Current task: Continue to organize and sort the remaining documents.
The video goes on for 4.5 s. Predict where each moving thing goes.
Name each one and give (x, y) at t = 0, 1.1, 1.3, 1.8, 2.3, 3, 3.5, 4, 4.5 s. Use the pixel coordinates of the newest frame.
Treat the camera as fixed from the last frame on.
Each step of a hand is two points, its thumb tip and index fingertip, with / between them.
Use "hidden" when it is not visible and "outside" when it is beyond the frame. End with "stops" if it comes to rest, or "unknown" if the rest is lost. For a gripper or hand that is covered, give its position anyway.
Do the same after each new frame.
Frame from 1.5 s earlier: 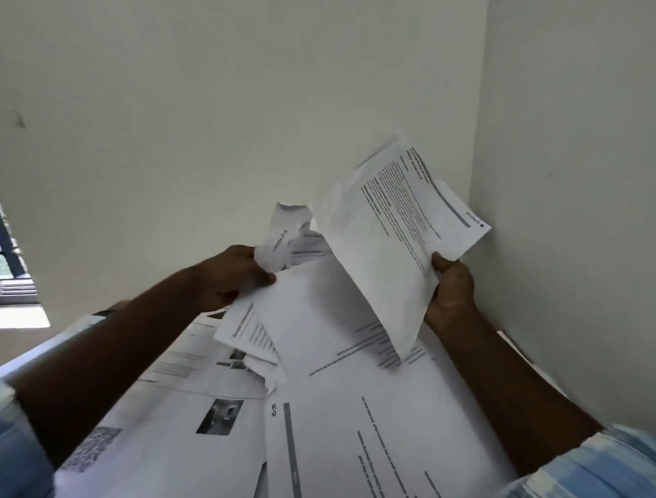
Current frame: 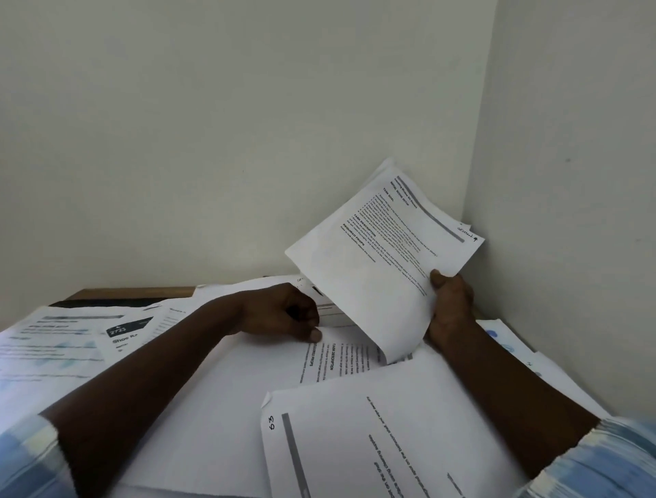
stack of printed documents: (384, 257) (364, 279) (356, 284) (354, 301) (327, 254) (243, 233) (261, 255) (286, 289) (289, 290)
printed sheet headed Serum Transfer: (326, 308) (230, 247) (206, 210) (324, 299) (320, 254) (238, 233) (258, 250) (277, 294) (285, 295)
printed sheet with grey header bar: (266, 375) (266, 375) (266, 375) (266, 375) (266, 375) (302, 361) (312, 363) (359, 315) (375, 324)
left hand: (318, 337)/(304, 332) (163, 213)/(160, 218) (141, 202)/(138, 206) (269, 273)/(283, 255) (288, 253)/(284, 248) (212, 244)/(207, 232) (224, 260)/(222, 250) (250, 293)/(258, 271) (255, 279)/(258, 252)
right hand: (426, 273)/(426, 261) (416, 273)/(416, 275) (407, 272)/(406, 270) (410, 255)/(396, 269) (372, 230)/(373, 219) (371, 319)/(392, 299) (391, 293)/(388, 293) (375, 231)/(372, 261) (366, 245)/(380, 261)

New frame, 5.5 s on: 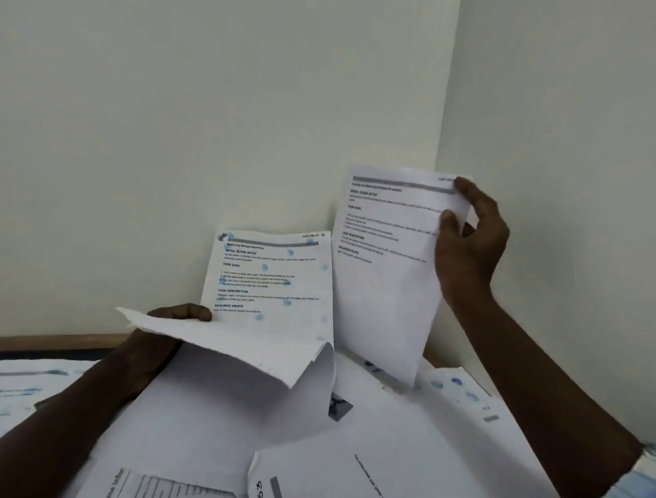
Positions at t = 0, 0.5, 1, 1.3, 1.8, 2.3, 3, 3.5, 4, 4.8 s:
stack of printed documents: hidden hidden (239, 372) (240, 372) (256, 333) (245, 339) (241, 336) (243, 340) (253, 359) (259, 366)
printed sheet headed Serum Transfer: hidden hidden hidden hidden (256, 338) (245, 345) (241, 341) (243, 345) (247, 369) (254, 371)
printed sheet with grey header bar: (395, 267) (348, 183) (300, 235) (292, 270) hidden hidden hidden hidden hidden hidden
right hand: (451, 220)/(458, 184) (438, 123)/(432, 75) (396, 180)/(386, 139) (372, 216)/(365, 179) (344, 254)/(351, 249) (364, 348)/(372, 351) (375, 345)/(354, 297) (379, 322)/(372, 279) (383, 320)/(357, 296) (354, 296)/(347, 305)

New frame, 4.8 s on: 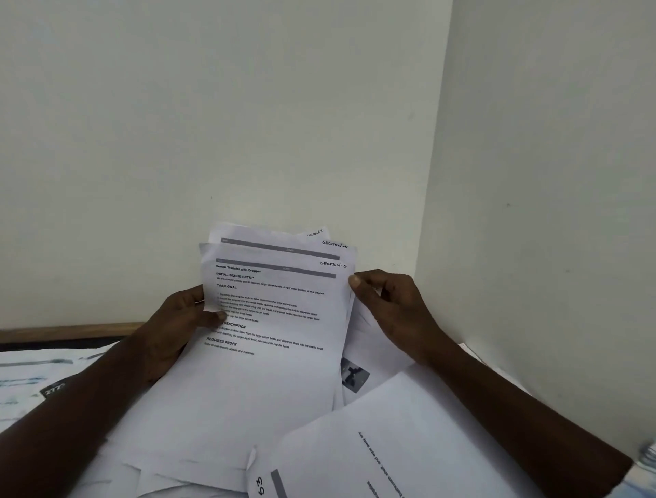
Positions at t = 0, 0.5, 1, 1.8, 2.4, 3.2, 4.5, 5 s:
stack of printed documents: (261, 349) (266, 350) (257, 351) (254, 338) (260, 342) (262, 352) stops
printed task sheet with short title: hidden hidden hidden hidden hidden (395, 161) (364, 150) (375, 280)
sheet with photos: hidden hidden hidden (370, 256) (361, 289) (416, 308) stops
left hand: (227, 321)/(239, 298) (240, 331)/(248, 304) (242, 322)/(248, 301) (234, 315)/(245, 291) (234, 321)/(248, 294) (240, 335)/(252, 303) (241, 331)/(254, 306) (245, 331)/(251, 307)
right hand: (353, 276)/(346, 286) (357, 275)/(359, 287) (363, 297)/(345, 284) (385, 201)/(402, 212) (405, 233)/(383, 196) (484, 93)/(482, 88) (478, 147)/(480, 138) (396, 309)/(413, 288)

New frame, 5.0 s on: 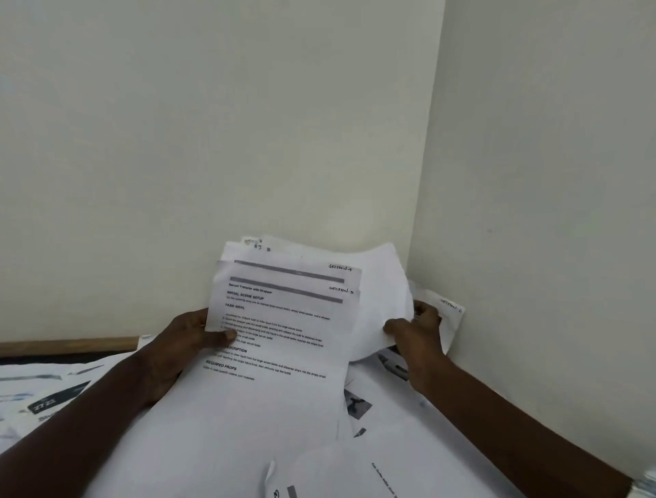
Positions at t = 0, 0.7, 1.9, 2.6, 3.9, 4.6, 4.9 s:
stack of printed documents: (261, 365) (252, 361) (249, 335) (261, 238) (227, 474) (212, 418) (162, 437)
printed sheet headed Serum Transfer: (261, 375) (252, 361) hidden hidden hidden hidden hidden
printed task sheet with short title: (369, 298) (373, 271) (244, 311) (267, 243) (227, 463) (211, 428) (162, 437)
mostly blank white sheet: hidden hidden hidden outside outside (453, 418) (389, 415)
printed sheet with handwritten corner number: (379, 467) (379, 467) (379, 467) outside hidden hidden hidden
left hand: (243, 346)/(248, 322) (219, 339)/(224, 329) (208, 323)/(204, 297) (205, 237)/(196, 204) (158, 473)/(143, 417) (140, 424)/(106, 389) (106, 445)/(87, 402)
right hand: (389, 326)/(405, 306) (371, 293)/(379, 287) (292, 369)/(293, 377) outside/(355, 470) (460, 470)/(469, 446) (411, 346)/(407, 350) (388, 303)/(346, 340)

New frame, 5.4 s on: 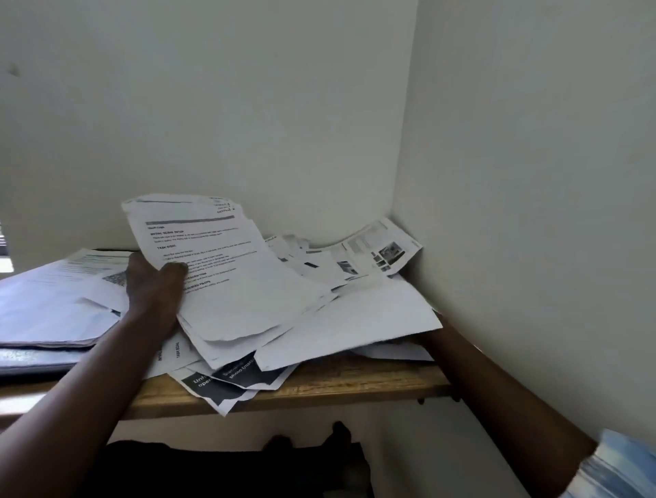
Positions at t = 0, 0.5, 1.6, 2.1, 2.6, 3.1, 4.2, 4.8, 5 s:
stack of printed documents: (220, 275) (223, 276) (220, 312) (229, 310) (255, 278) (259, 284) (261, 289) stops
printed task sheet with short title: (220, 277) (223, 276) (220, 312) (229, 310) (258, 294) (259, 299) (260, 305) (260, 312) (259, 306)
sheet with blue stamps: (395, 349) (432, 188) (281, 248) (295, 249) (388, 213) (342, 268) (399, 277) stops
mostly blank white sheet: (354, 318) (301, 274) (369, 373) stops
left hand: (179, 268)/(165, 257) (183, 270)/(172, 257) (199, 257)/(183, 254) (195, 271)/(188, 248) (208, 282)/(212, 253) (215, 286)/(220, 258) (218, 289)/(226, 263) stops
right hand: (367, 342)/(367, 302) (421, 119)/(424, 122) (324, 218)/(329, 219) (349, 229)/(358, 229) (426, 227)/(413, 208) (359, 225)/(352, 228) (325, 240)/(329, 237) (322, 252)/(332, 248) (325, 250)/(335, 258)

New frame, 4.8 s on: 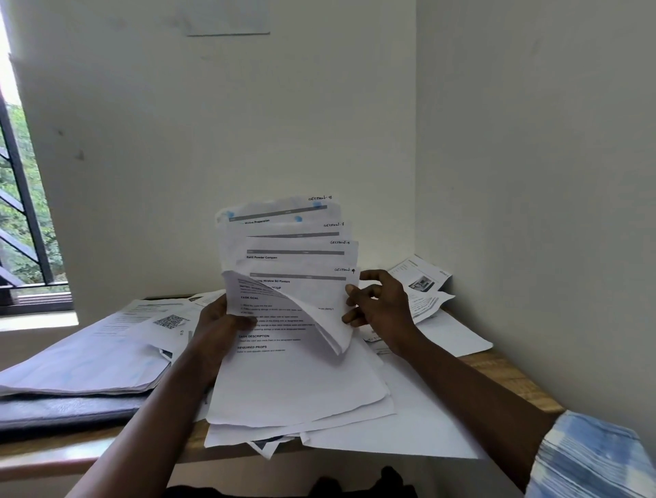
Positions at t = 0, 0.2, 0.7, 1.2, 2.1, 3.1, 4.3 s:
sheet with blue stamps: (428, 305) (428, 305) (428, 305) (428, 305) (380, 280) (316, 128) (301, 157)
right hand: (348, 286)/(358, 280) (351, 284)/(362, 290) (341, 283)/(354, 289) (358, 284)/(356, 288) (425, 265)/(424, 258) (353, 46)/(339, 36) (307, 60)/(297, 54)

